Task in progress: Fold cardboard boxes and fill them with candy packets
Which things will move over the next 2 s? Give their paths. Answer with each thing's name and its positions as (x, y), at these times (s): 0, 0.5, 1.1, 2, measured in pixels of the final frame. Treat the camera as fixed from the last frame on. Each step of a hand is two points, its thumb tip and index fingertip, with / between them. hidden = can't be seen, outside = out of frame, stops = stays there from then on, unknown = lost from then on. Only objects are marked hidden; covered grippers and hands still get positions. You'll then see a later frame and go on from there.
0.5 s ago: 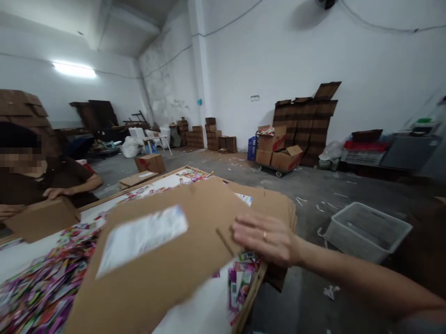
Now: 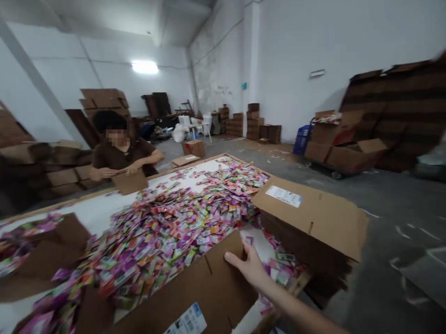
cardboard box with white label: (199, 297) (184, 318) (193, 301) (197, 309)
right hand: (228, 254)/(228, 235) (219, 282)/(206, 254) (217, 251)/(209, 242) outside/(188, 320)

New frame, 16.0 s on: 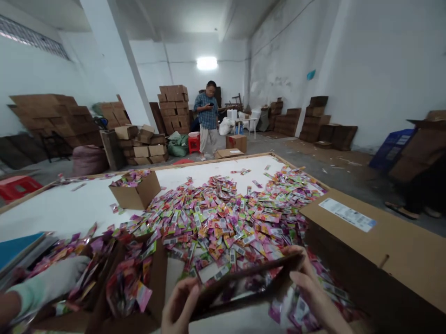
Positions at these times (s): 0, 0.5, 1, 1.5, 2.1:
cardboard box with white label: (244, 286) (245, 268) (248, 263) (244, 268) (245, 256)
right hand: (285, 271)/(278, 255) (259, 263)/(263, 234) (240, 289)/(236, 267) (225, 283)/(232, 273) (229, 271)/(231, 265)

